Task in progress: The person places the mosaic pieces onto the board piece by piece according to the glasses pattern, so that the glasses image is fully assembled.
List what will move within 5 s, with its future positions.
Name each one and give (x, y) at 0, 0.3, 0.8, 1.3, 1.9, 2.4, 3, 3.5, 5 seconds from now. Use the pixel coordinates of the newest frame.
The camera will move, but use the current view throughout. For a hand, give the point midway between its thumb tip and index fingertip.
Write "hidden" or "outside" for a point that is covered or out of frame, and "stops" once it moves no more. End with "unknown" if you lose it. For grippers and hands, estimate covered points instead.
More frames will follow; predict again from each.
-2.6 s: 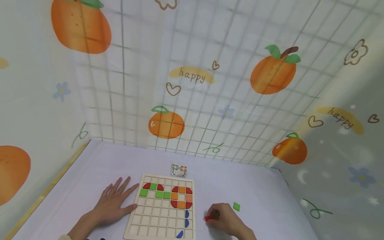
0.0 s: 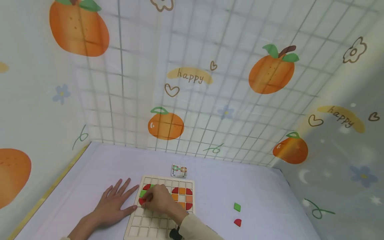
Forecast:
green square mosaic piece: (237, 207) (237, 207) (237, 207) (237, 207) (237, 208) (229, 201) (167, 195) (150, 202) (150, 204)
right hand: (141, 202) (141, 202) (144, 201) (184, 204) (233, 209) (227, 204) (168, 195) (150, 204) (226, 217)

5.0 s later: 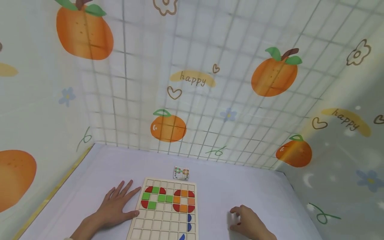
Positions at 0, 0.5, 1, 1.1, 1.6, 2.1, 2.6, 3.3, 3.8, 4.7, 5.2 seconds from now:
red quarter-circle mosaic piece: hidden (240, 224) (216, 203) (209, 199) (181, 189) (162, 208) stops
right hand: (229, 220) (235, 228) (213, 207) (206, 201) (180, 186) (162, 203) (157, 207) (155, 207) (157, 207) (203, 239) unknown

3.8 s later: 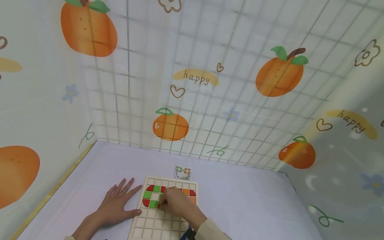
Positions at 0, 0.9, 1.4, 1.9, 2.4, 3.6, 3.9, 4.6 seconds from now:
blue semicircle mosaic piece: hidden hidden hidden hidden (189, 217) (147, 211) (141, 214) hidden
right hand: (158, 205) (204, 239) unknown

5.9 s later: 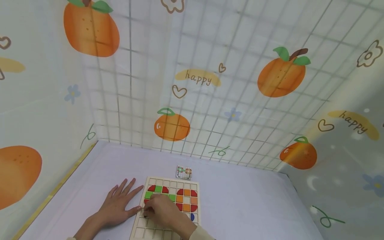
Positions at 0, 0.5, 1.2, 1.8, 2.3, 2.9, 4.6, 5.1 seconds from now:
right hand: (141, 213) (142, 213) (142, 215) (140, 209) (140, 211) (141, 211) outside outside

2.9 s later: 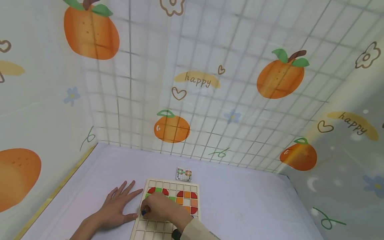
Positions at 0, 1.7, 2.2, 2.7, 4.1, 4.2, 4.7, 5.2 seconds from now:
right hand: (141, 213) outside outside unknown

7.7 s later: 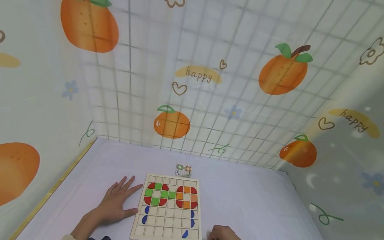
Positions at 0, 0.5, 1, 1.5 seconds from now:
right hand: outside (151, 233) (146, 230) (145, 232)

